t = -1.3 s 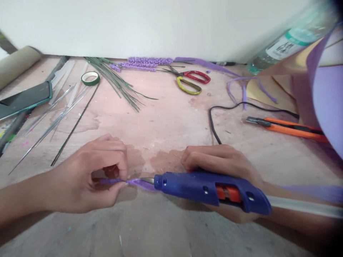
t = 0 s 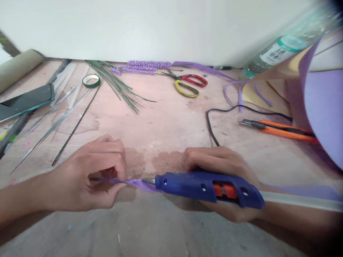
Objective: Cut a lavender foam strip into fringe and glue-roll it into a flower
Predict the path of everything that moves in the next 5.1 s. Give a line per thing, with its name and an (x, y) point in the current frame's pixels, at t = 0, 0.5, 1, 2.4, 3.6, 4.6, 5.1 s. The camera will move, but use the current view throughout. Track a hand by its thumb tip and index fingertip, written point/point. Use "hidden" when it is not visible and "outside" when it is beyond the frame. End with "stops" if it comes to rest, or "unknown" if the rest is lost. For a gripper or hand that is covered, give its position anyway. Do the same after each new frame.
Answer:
blue hot glue gun: (204, 186) (190, 109) (197, 102) stops
long lavender foam strip: (145, 186) (188, 187) (165, 179) (172, 200) (175, 206) (179, 208) (175, 198)
left hand: (122, 177)/(118, 186) (124, 170)/(124, 177) (126, 169)/(128, 174) (143, 196)/(140, 192) (144, 200)/(138, 199) (138, 204)/(143, 207) (139, 199)/(138, 201)
right hand: (196, 186)/(198, 182) (206, 115)/(191, 105) (143, 181)/(145, 171) (146, 197)/(146, 193) (148, 204)/(148, 200) (144, 201)/(143, 199) (142, 222)/(140, 194)

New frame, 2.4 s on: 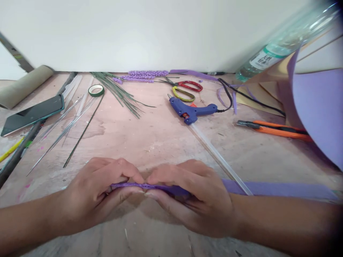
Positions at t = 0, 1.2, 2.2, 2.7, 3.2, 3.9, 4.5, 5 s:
long lavender foam strip: (171, 190) (173, 194) (177, 196) (174, 188) (181, 194) (149, 180) stops
left hand: (146, 188)/(144, 186) (147, 190)/(143, 192) (142, 194)/(147, 198) (143, 190)/(142, 194) (142, 195)/(144, 200) (49, 118)/(47, 99) (50, 92)/(54, 102) (48, 99)/(55, 103)
right hand: (149, 190)/(149, 187) (151, 196)/(151, 193) (148, 194)/(147, 191) (146, 211)/(144, 186) (181, 134)/(188, 149) (154, 182)/(170, 189) (155, 185)/(170, 191) (155, 184)/(168, 188)

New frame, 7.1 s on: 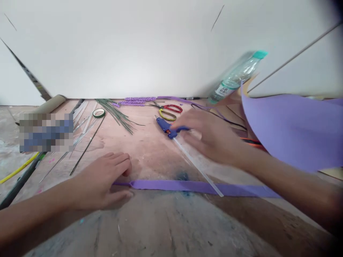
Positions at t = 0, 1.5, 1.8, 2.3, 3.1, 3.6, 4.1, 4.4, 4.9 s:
blue hot glue gun: (170, 128) (170, 128) (170, 128) (170, 128) (170, 128) (170, 128) (170, 128) (170, 128) (173, 119)
long lavender foam strip: (180, 186) (180, 186) (180, 186) (172, 184) (164, 200) (174, 179) (184, 195) stops
left hand: (135, 198)/(127, 184) (54, 127)/(54, 125) (97, 146)/(95, 127) (130, 179)/(130, 183) (135, 178)/(135, 182) (134, 173)/(132, 180) (136, 183)/(135, 192) (140, 184)/(138, 190) (139, 184)/(132, 185)
right hand: (180, 129)/(172, 130) (155, 184)/(148, 182) (153, 194)/(148, 188) (193, 164)/(192, 161) (155, 182)/(150, 165) unknown

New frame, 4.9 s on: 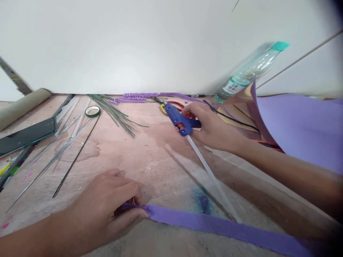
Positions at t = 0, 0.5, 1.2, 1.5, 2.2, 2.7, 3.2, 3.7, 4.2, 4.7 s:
blue hot glue gun: (183, 121) (207, 170) (203, 208) (207, 215) (204, 218) (204, 216) (206, 214) (207, 214) (210, 214) (211, 214)
long lavender foam strip: (206, 223) (200, 225) (174, 224) (164, 225) (154, 221) (154, 221) (160, 223) (164, 224) (165, 223) (165, 222)
left hand: (147, 209)/(137, 210) (136, 208)/(137, 216) (138, 209)/(130, 217) (135, 211)/(130, 220) (135, 210)/(130, 221) (135, 211)/(129, 221) (135, 212)/(129, 220) (136, 211)/(130, 220) stops
right hand: (185, 127)/(182, 120) (190, 176)/(186, 177) (192, 208)/(192, 206) (192, 219)/(193, 209) (192, 225)/(192, 213) (192, 223)/(193, 211) (191, 218)/(197, 211) (197, 214)/(198, 210) (199, 215)/(200, 210) (196, 215)/(204, 211)

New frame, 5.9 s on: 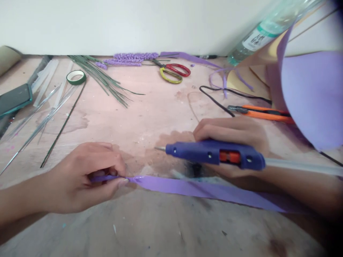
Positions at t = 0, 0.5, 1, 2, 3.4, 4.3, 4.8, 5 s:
blue hot glue gun: (213, 153) (191, 98) (196, 97) stops
long lavender foam strip: hidden (212, 193) (161, 170) (162, 181) (166, 188) (137, 184) (166, 173) (162, 174)
right hand: (196, 155)/(199, 149) (205, 96)/(185, 86) (138, 179)/(141, 168) (140, 184)/(141, 181) (148, 187)/(145, 190) (150, 179)/(148, 183) (157, 135)/(180, 158) (147, 147)/(145, 133)

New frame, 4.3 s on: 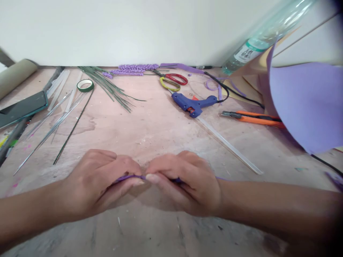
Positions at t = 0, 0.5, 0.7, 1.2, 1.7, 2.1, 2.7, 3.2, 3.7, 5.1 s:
blue hot glue gun: (193, 105) (193, 105) (193, 105) (193, 105) (193, 105) (193, 105) (193, 105) (193, 105) (193, 105) (201, 141)
long lavender foam strip: (140, 178) (166, 169) (162, 169) (157, 171) (175, 168) (133, 167) (148, 179) (163, 173) (159, 175) (175, 173)
left hand: (141, 180)/(141, 181) (129, 166)/(134, 152) (130, 169)/(140, 143) (130, 194)/(158, 159) (132, 162)/(128, 167) (135, 169)/(134, 175) (129, 174)/(131, 183) (132, 164)/(137, 173) (134, 165)/(136, 173) (134, 157)/(134, 165)
right hand: (151, 173)/(150, 177) (158, 136)/(178, 157) (149, 147)/(147, 135) (148, 152)/(145, 154) (166, 123)/(182, 141) (139, 170)/(135, 167) (153, 164)/(157, 172) (152, 180)/(149, 161) (143, 178)/(139, 176) (177, 140)/(181, 147)

